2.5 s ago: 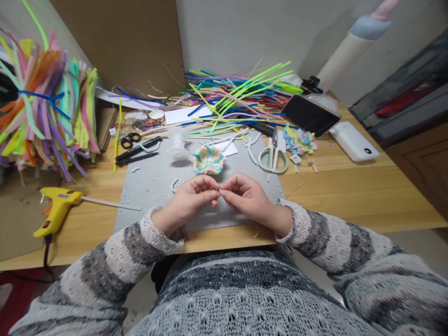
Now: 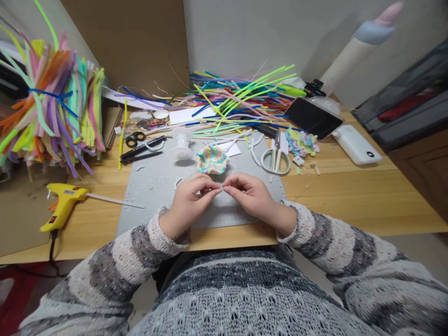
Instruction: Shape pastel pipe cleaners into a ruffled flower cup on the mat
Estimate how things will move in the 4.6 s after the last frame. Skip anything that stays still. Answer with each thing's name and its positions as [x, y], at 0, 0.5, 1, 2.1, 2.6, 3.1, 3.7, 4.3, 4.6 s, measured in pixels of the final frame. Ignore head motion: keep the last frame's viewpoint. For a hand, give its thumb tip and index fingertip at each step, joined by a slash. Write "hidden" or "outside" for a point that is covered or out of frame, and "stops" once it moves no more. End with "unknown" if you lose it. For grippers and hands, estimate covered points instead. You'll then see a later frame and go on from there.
left hand: [221, 190]/[222, 191] [220, 199]/[219, 200] [225, 204]/[223, 201] [223, 199]/[221, 199] [222, 190]/[219, 187] [221, 190]/[219, 187] [222, 188]/[220, 185] [221, 189]/[218, 189] [220, 188]/[218, 191]
right hand: [224, 189]/[223, 190] [225, 195]/[224, 195] [224, 195]/[225, 193] [225, 192]/[223, 193] [225, 195]/[220, 191] [224, 191]/[224, 192] [220, 192]/[222, 196] [220, 195]/[217, 200] [220, 194]/[218, 199]

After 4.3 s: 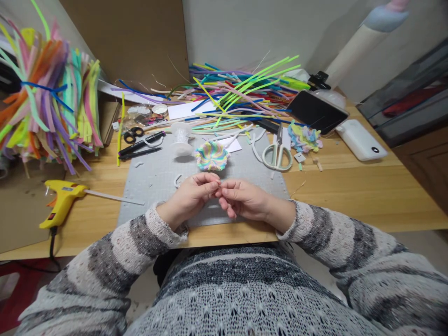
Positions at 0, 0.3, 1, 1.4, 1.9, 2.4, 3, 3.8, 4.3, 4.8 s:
left hand: [221, 185]/[219, 186] [221, 184]/[218, 187] [222, 185]/[218, 191] [219, 182]/[224, 178] [223, 185]/[223, 183] [218, 178]/[217, 181] [222, 183]/[221, 184] [225, 189]/[219, 179] [223, 187]/[220, 186] [224, 190]/[224, 189]
right hand: [220, 191]/[218, 196] [221, 190]/[219, 196] [220, 193]/[217, 198] [221, 190]/[219, 195] [221, 189]/[219, 195] [224, 189]/[221, 188] [223, 191]/[224, 190] [225, 190]/[219, 187] [227, 188]/[222, 190] [230, 184]/[227, 186]

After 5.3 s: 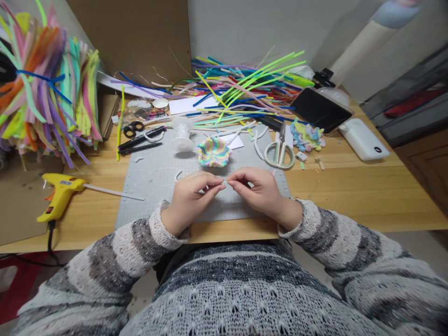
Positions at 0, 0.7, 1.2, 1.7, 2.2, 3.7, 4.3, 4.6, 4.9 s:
left hand: [224, 187]/[225, 184] [223, 188]/[222, 192] [228, 189]/[224, 192] [227, 191]/[223, 189] [227, 189]/[224, 190] [222, 178]/[219, 179] stops

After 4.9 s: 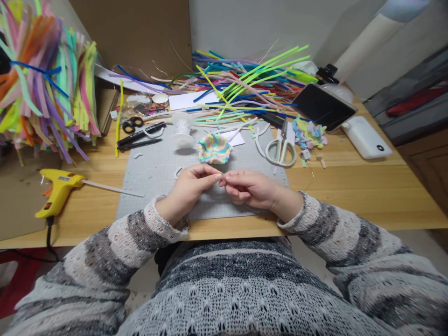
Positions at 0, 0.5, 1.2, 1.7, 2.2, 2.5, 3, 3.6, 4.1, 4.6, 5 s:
left hand: [224, 176]/[221, 179] [224, 177]/[224, 172] [223, 179]/[223, 181] [223, 180]/[223, 178] [220, 171]/[218, 172] [222, 174]/[221, 176] [224, 177]/[222, 181] [227, 181]/[228, 187] [220, 172]/[218, 174] [221, 173]/[219, 176] [223, 177]/[221, 180]
right hand: [225, 178]/[223, 186] [225, 180]/[225, 186] [226, 184]/[225, 190] [225, 181]/[225, 188] [226, 176]/[223, 180] [221, 185]/[223, 179] [224, 181]/[224, 186] [229, 187]/[231, 187] [225, 180]/[227, 178] [226, 186]/[223, 185] [228, 187]/[222, 190]

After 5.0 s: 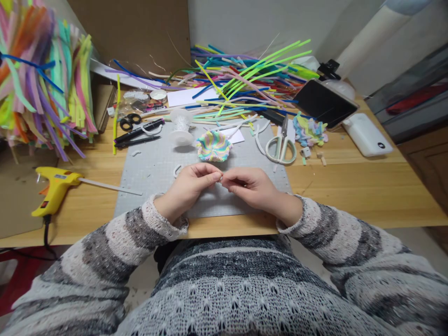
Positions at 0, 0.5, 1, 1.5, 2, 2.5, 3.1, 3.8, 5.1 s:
small clear beaded wire piece: [221, 178] [222, 178] [223, 178] [226, 182] [227, 187] [227, 178] [226, 179] [225, 181] [225, 184]
left hand: [223, 175]/[220, 178] [225, 175]/[221, 175] [224, 175]/[220, 181] [228, 186]/[220, 194] [228, 190]/[222, 196] [224, 182]/[224, 179] [222, 182]/[221, 184] [225, 183]/[220, 187] [225, 190]/[222, 192]
right hand: [228, 185]/[221, 188] [226, 183]/[223, 184] [225, 182]/[225, 182] [229, 182]/[227, 179] [230, 186]/[229, 190] [230, 177]/[231, 181] [229, 179]/[230, 182] [229, 181]/[225, 183] [228, 184]/[225, 186]

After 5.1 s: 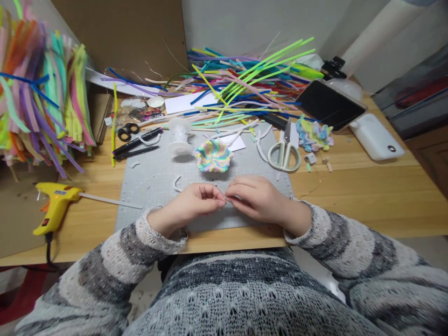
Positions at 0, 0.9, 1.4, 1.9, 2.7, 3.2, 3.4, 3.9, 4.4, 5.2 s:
small clear beaded wire piece: [226, 198] [226, 198] [226, 201] [224, 191] [222, 191] [224, 193] [225, 194] [224, 196] [222, 195] [225, 187]
left hand: [227, 204]/[223, 205] [227, 205]/[224, 203] [227, 205]/[222, 205] [225, 191]/[219, 191] [223, 188]/[218, 187] [224, 193]/[223, 187] [224, 195]/[223, 190] [221, 194]/[221, 197] [219, 194]/[221, 198] [225, 190]/[222, 188]
right hand: [229, 199]/[226, 200] [230, 199]/[226, 200] [228, 201]/[229, 203] [232, 193]/[224, 192] [224, 195]/[223, 196] [225, 196]/[229, 200] [225, 197]/[231, 202] [226, 199]/[231, 203] [225, 195]/[225, 203] [226, 186]/[229, 193]

